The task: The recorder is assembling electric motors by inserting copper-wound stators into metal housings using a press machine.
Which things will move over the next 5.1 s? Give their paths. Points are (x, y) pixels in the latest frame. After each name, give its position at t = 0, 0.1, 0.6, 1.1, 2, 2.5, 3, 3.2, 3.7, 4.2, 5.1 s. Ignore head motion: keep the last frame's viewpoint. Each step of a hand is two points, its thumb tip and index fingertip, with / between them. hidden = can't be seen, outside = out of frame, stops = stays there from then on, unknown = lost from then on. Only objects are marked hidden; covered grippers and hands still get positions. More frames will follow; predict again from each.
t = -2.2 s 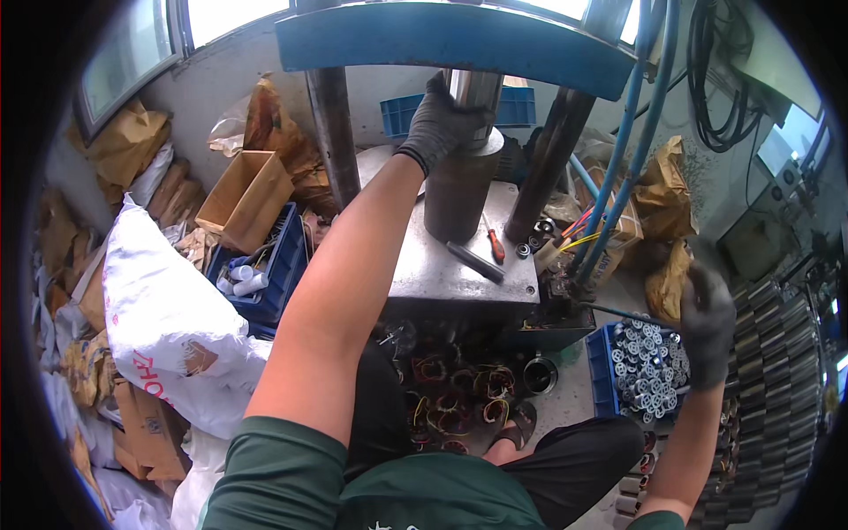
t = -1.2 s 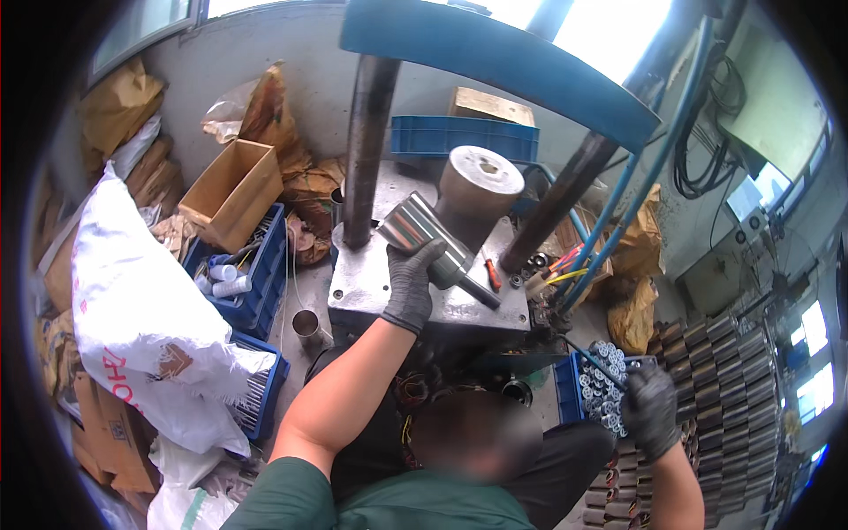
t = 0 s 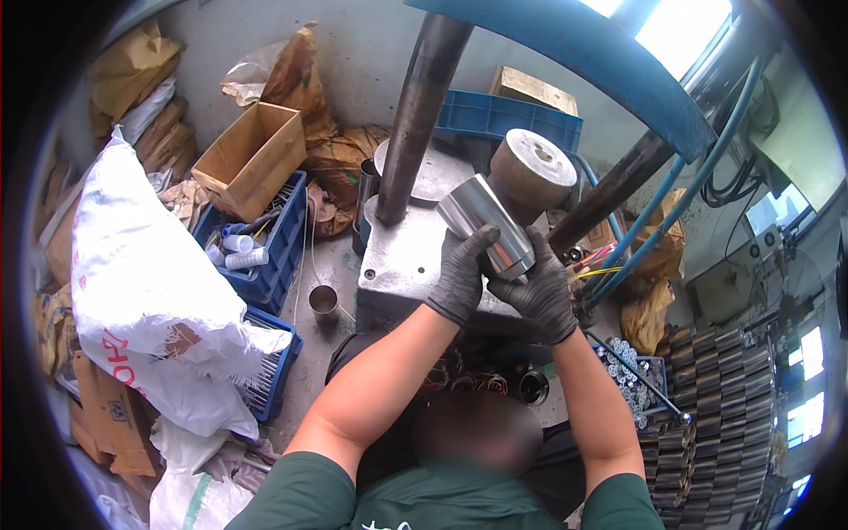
shiny steel motor housing with stator: (485, 225) (488, 227) (469, 255) (470, 249) (481, 236) (543, 278) (582, 404) (571, 449) (547, 522) (604, 487) hidden
grey metal pressing sleeve: (518, 276) (522, 276) (494, 288) (508, 279) (568, 145) stops
left hand: (494, 228)/(486, 213) (494, 229)/(487, 213) (443, 219)/(401, 220) (466, 226)/(469, 239) (495, 227)/(465, 202) (538, 310)/(544, 242) (512, 328)/(526, 318) (494, 344)/(507, 341) (458, 379)/(456, 376) (476, 383)/(476, 373) (562, 495)/(567, 471)
right hand: (490, 284)/(517, 234) (494, 281)/(513, 235) (473, 299)/(501, 260) (484, 289)/(495, 263) (542, 158)/(575, 149) (557, 292)/(546, 272) (580, 406)/(578, 397) (577, 446)/(570, 451) (555, 518)/(546, 520) (615, 508)/(610, 507) (615, 468)/(603, 469)

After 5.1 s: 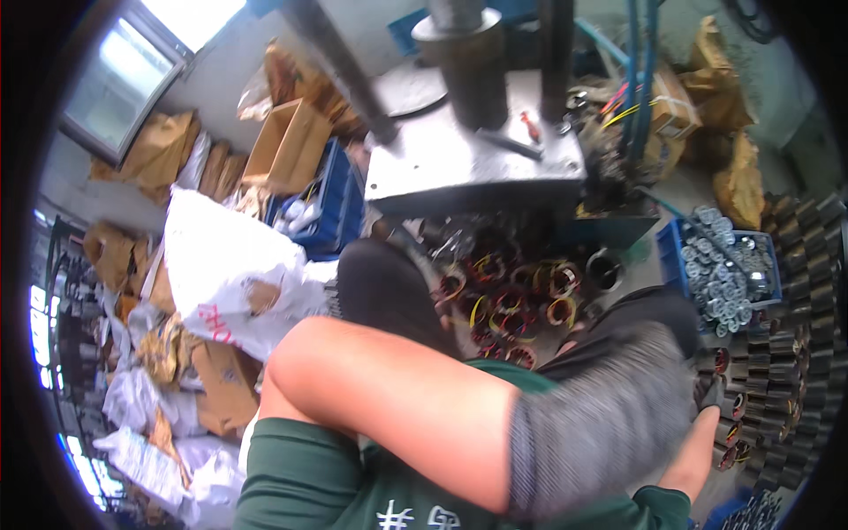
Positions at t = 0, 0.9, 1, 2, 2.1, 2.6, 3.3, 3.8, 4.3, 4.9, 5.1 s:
left hand: (553, 387)/(561, 352) (490, 403)/(494, 375) (488, 397)/(493, 369) (513, 356)/(514, 328) (505, 354)/(505, 327) (496, 341)/(494, 314) (499, 318)/(497, 290) (488, 307)/(487, 278) (479, 281)/(478, 255) (474, 150)/(475, 141) (485, 149)/(489, 138)
right hand: (720, 374)/(707, 375) (606, 305)/(613, 304) (587, 319)/(589, 319) (563, 315)/(566, 314) (555, 315)/(558, 314) (547, 314)/(550, 312) (549, 314)/(553, 312) (548, 321)/(551, 318) (553, 323)/(553, 319) (540, 304)/(543, 298) (520, 295)/(519, 284)

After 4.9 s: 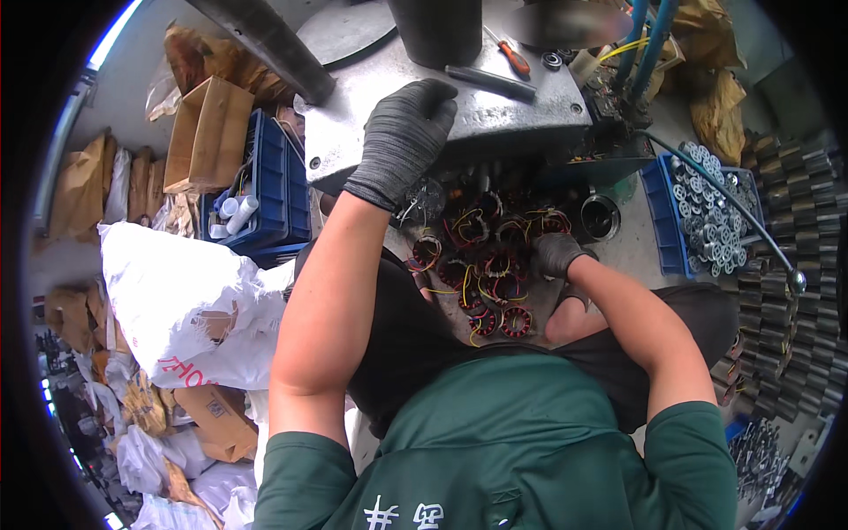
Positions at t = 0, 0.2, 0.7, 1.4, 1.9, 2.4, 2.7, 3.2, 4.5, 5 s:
copper-wound stator with coloured leads: hidden hidden (521, 233) (595, 108) (612, 100) (628, 95) (618, 105) (552, 111) outside outside
left hand: (454, 98)/(453, 86) (468, 95)/(471, 80) (481, 95)/(489, 79) (630, 322)/(645, 282) (691, 300)/(708, 262) (726, 183)/(738, 137) (571, 124)/(571, 50) (547, 162)/(544, 51) outside unknown
right hand: (536, 262)/(537, 254) (513, 256)/(509, 243) (510, 258)/(508, 239) (579, 136)/(578, 121) (625, 109)/(602, 96) (630, 115)/(608, 98) (628, 122)/(604, 100) (566, 133)/(560, 81) (520, 223)/(506, 193) (542, 231)/(522, 188)

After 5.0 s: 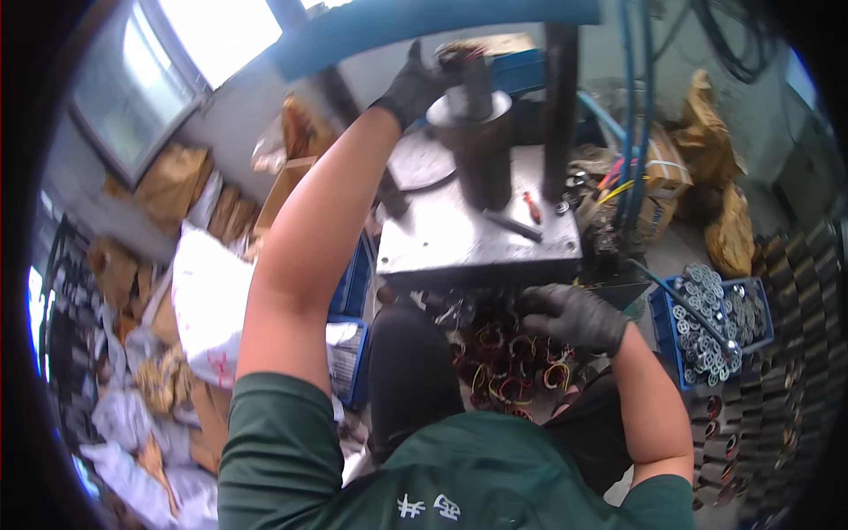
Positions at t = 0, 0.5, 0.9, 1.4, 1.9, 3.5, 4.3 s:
shiny steel motor housing: hidden (386, 422) (393, 419) (360, 359) (336, 245) (469, 28) (461, 20)
press control lever with ball knob: (682, 303) (682, 303) (682, 303) (670, 277) (679, 237) (677, 243) (684, 257)
left hand: (450, 73)/(445, 43) (374, 332)/(367, 321) (412, 434)/(407, 403) (387, 369)/(360, 344) (328, 248)/(361, 233) (491, 64)/(446, 17) (478, 19)/(460, 19)
right hand: (527, 325)/(522, 298) (614, 305)/(605, 276) (749, 322)/(754, 293) (758, 279)/(765, 262) (745, 183)/(747, 175) (731, 184)/(732, 180) (717, 189)/(719, 185)

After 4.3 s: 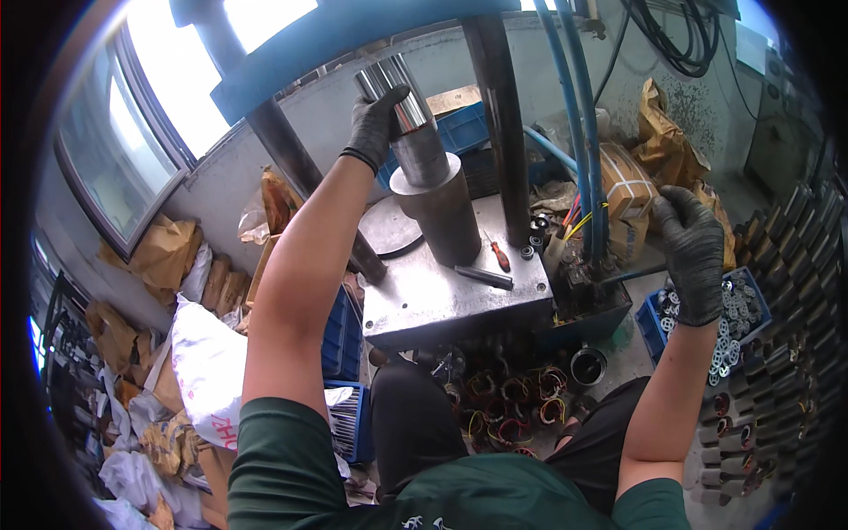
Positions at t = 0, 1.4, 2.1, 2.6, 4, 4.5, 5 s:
shiny steel motor housing: (392, 94) (394, 105) (397, 104) (396, 106) (401, 114) (399, 122) (409, 131)
press control lever with ball knob: (640, 273) (633, 330) (630, 337) (631, 335) (630, 328) (632, 336) (632, 338)
left hand: (409, 88)/(395, 90) (437, 143)/(408, 131) (439, 138)/(411, 134) (439, 139)/(411, 130) (434, 128)/(416, 123) (439, 134)/(419, 123) (429, 136)/(414, 139)
right hand: (658, 199)/(661, 193) (646, 399)/(653, 394) (647, 397)/(654, 395) (644, 399)/(655, 398) (650, 389)/(644, 363) (642, 404)/(650, 403) (646, 398)/(654, 396)

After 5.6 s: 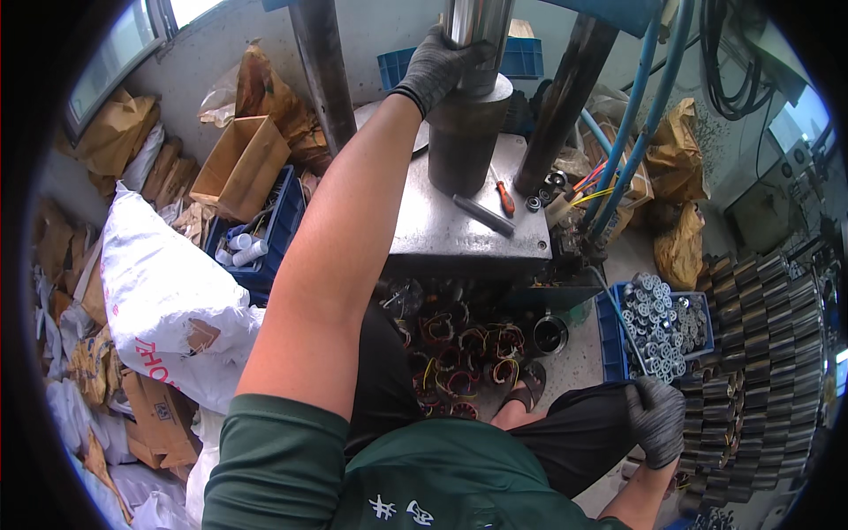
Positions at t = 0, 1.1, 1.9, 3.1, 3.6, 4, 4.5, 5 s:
shiny steel motor housing: (476, 34) (479, 40) (478, 41) (479, 41) (476, 46) (461, 43) (411, 152) (435, 181)
grey metal pressing sleeve: (476, 82) (476, 82) (476, 82) (476, 82) (476, 82) (470, 87) (459, 185) (478, 216)
press control lever with ball knob: (625, 326) (628, 323) (628, 320) (630, 321) (664, 267) (685, 248) (667, 304) (667, 304)
left hand: (493, 54)/(454, 37) (493, 63)/(466, 52) (492, 66)/(462, 55) (494, 66)/(462, 56) (492, 61)/(465, 39) (475, 61)/(447, 37) (413, 157)/(412, 145) (436, 182)/(445, 176)
right hand: (632, 389)/(637, 389) (642, 386)/(640, 371) (648, 382)/(644, 364) (643, 393)/(637, 377) (721, 218)/(720, 203) (684, 140)/(698, 164) (689, 229)/(713, 206) (498, 267)/(512, 208)

